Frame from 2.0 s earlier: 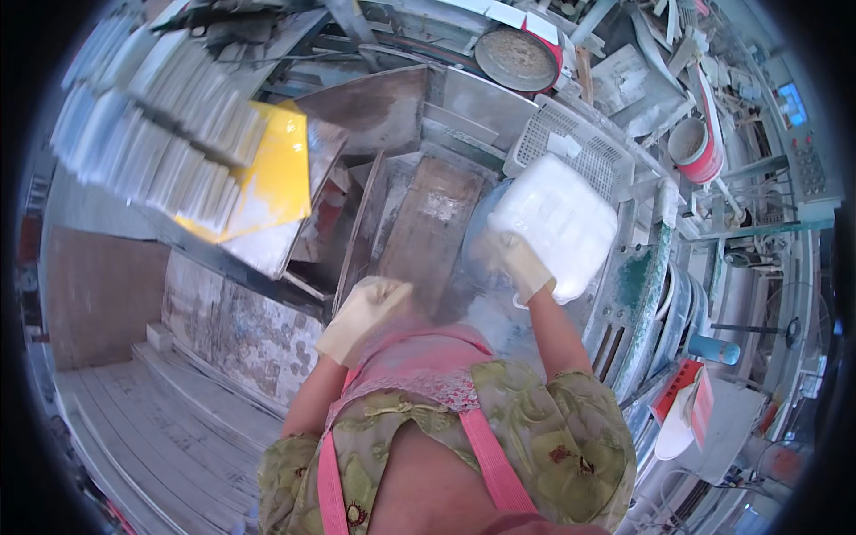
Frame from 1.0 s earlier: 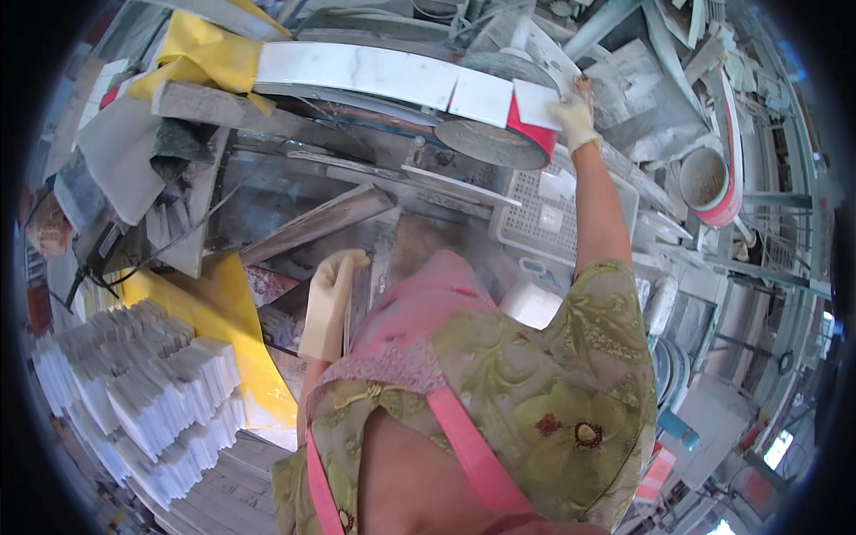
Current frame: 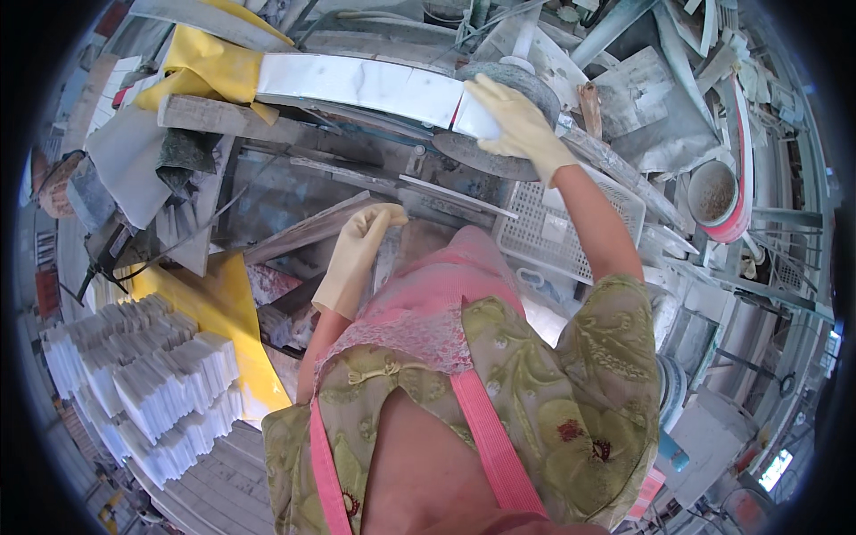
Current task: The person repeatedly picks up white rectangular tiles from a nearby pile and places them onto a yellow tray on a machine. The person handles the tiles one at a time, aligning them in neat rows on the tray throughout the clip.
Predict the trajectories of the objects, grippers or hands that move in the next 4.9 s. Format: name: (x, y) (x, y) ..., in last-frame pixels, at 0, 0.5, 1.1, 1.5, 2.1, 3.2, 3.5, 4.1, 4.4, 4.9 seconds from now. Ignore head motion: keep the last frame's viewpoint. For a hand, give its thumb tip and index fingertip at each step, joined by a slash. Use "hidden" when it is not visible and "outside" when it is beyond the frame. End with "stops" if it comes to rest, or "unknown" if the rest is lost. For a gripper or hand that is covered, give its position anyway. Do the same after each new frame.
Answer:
stack of white marble tiles: (479, 114) (477, 108) (328, 262) (251, 399) (266, 403) (270, 395) stops
white marble tiles, second bunch: (428, 98) (428, 98) (428, 98) (428, 98) (454, 104) (394, 104) (250, 353) hidden hidden hidden
left hand: (386, 213)/(397, 213) (371, 222)/(382, 219) (335, 253)/(348, 235) (254, 404)/(254, 400) (244, 398)/(247, 403) (244, 389)/(256, 391) (246, 388)/(255, 386) (251, 373)/(244, 383) (250, 387)/(240, 392) (254, 388)/(247, 395)
right hand: (488, 140)/(478, 84) (488, 145)/(478, 86) (377, 232)/(324, 187) (303, 332)/(267, 314) (461, 125)/(443, 84) (360, 95)/(373, 87) (241, 359)/(247, 348) (278, 337)/(263, 320) (396, 87)/(389, 70) (387, 92)/(367, 67)

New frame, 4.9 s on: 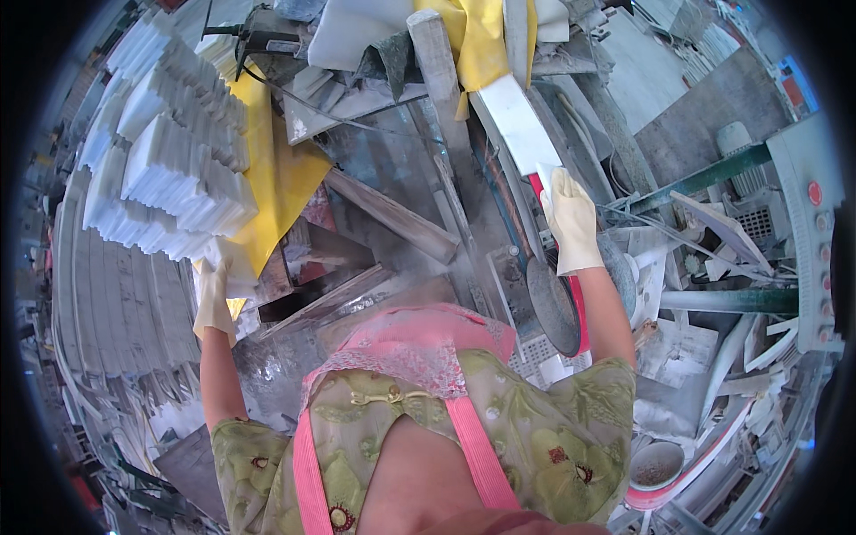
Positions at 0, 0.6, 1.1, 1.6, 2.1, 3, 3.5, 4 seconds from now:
white marble tiles, third bunch: (550, 181) (531, 140) (363, 190) (249, 236) (242, 251) (240, 250) hidden hidden
left hand: (228, 256)/(215, 251) (235, 254)/(220, 249) (235, 240)/(228, 240) (235, 243)/(236, 248) (225, 252)/(228, 244) (226, 254)/(230, 256) (236, 250)/(230, 251) (236, 251)/(226, 255)
right hand: (548, 197)/(556, 168) (535, 162)/(525, 136) (367, 174)/(371, 171) (240, 251)/(246, 230) (238, 284)/(243, 235) (251, 278)/(242, 235) (264, 280)/(249, 241) (258, 318)/(277, 276)

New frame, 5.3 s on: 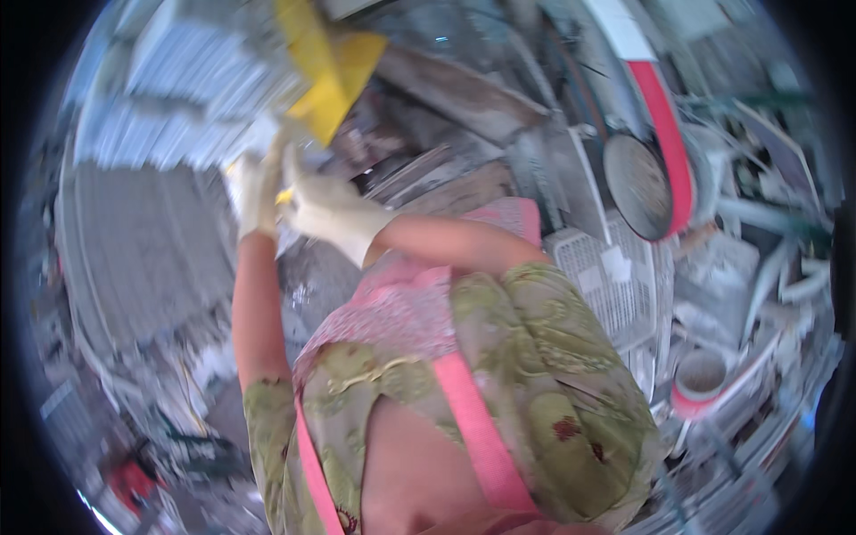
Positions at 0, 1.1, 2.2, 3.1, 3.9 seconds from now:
stack of white marble tiles: (272, 144) (278, 159) (289, 134) (295, 121) (280, 158)
white marble tiles, fourth bunch: (629, 40) (634, 18) (448, 31) hidden hidden
white marble tiles, fifth bunch: (609, 11) (609, 11) (609, 11) (609, 11) outside
left hand: (283, 138)/(271, 139) (271, 146)/(238, 152) (303, 121)/(266, 134) (322, 122)/(283, 134) (280, 153)/(236, 159)
right hand: (285, 210)/(301, 142) (620, 37)/(625, 15) (473, 10)/(468, 17) (323, 168)/(320, 131) outside

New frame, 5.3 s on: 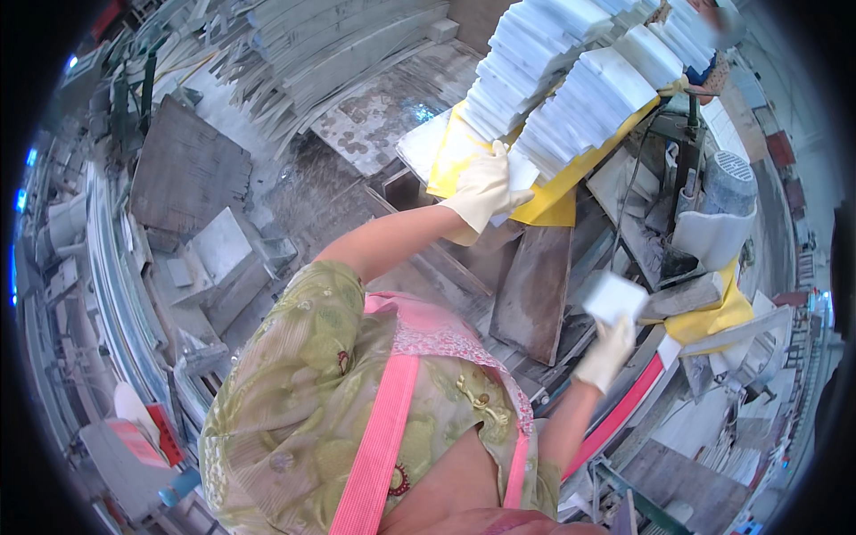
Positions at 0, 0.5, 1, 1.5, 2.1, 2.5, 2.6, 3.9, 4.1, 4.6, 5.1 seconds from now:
stack of white marble tiles: (515, 177) (518, 179) (517, 180) (501, 177) (491, 179) (492, 179) (494, 178) (424, 158) (397, 95) (427, 32) outside
left hand: (527, 198)/(490, 142) (532, 196)/(495, 147) (514, 204)/(508, 138) (488, 201)/(497, 131) (487, 188)/(452, 157) (489, 188)/(460, 156) (491, 193)/(460, 157) (335, 83)/(353, 79) (340, 42)/(353, 37) outside outside
right hand: (626, 317)/(620, 306) (520, 204)/(527, 194) (464, 200)/(496, 193) (548, 180)/(528, 171) (529, 167)/(507, 159) (528, 173)/(520, 167) (510, 197)/(526, 151) (413, 190)/(472, 137) (391, 126)/(441, 78) (425, 47)/(453, 30) outside

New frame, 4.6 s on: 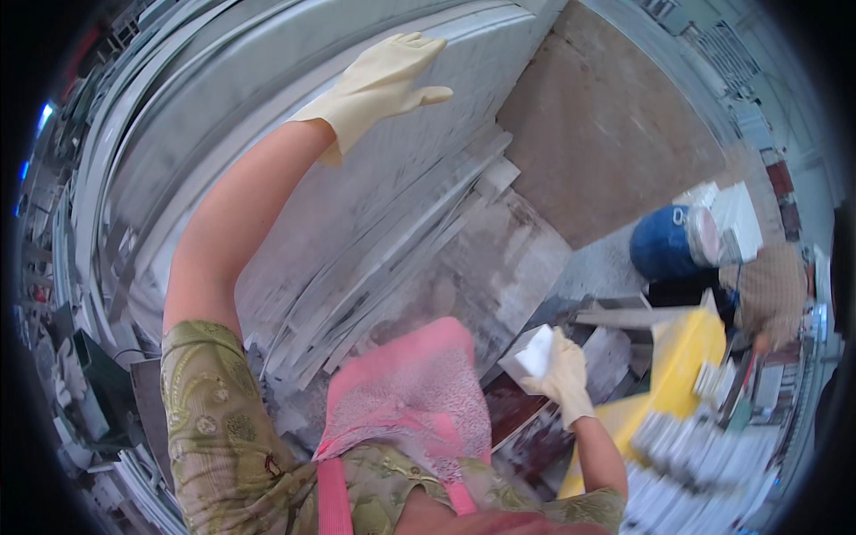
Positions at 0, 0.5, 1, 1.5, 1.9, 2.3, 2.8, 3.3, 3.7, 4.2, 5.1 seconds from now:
stack of white marble tiles: (531, 356) (554, 37) outside stops
left hand: (437, 93)/(436, 47) (423, 81)/(425, 48) (428, 79)/(429, 49) (432, 78)/(430, 48) (435, 76)/(431, 48) (432, 77)/(430, 50) (421, 87)/(422, 54) (407, 90)/(411, 57) (401, 91)/(407, 58) (412, 92)/(416, 58) (420, 91)/(422, 57)
right hand: (525, 383)/(561, 328) (556, 68)/(574, 31) (514, 15)/outside (515, 21)/outside (523, 25)/outside (515, 15)/outside (555, 33)/(544, 39) (560, 34)/(543, 40) outside (496, 7)/outside outside

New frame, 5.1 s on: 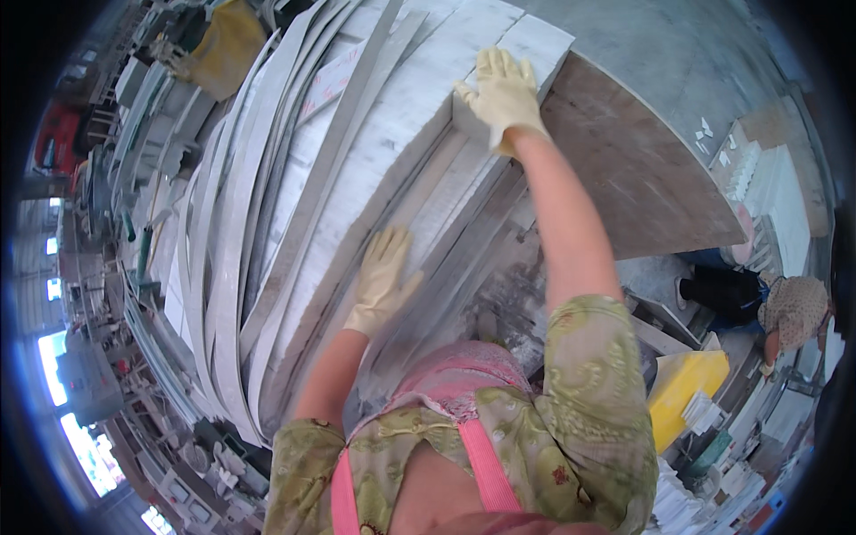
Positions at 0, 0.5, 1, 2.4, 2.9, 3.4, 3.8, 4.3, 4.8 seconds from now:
left hand: (417, 271)/(409, 232) (421, 271)/(411, 232) (420, 274)/(412, 235) (468, 382)/(474, 374) (414, 398)/(412, 389) (480, 483)/(483, 479) (525, 528)/(525, 525) outside outside/(613, 533)
right hand: (459, 78)/(486, 45) (589, 115)/(579, 108) (558, 101)/(539, 94) (503, 409)/(505, 405) (486, 473)/(486, 470) (475, 499)/(472, 496) (520, 522)/(518, 516) outside (517, 534)/(516, 528)

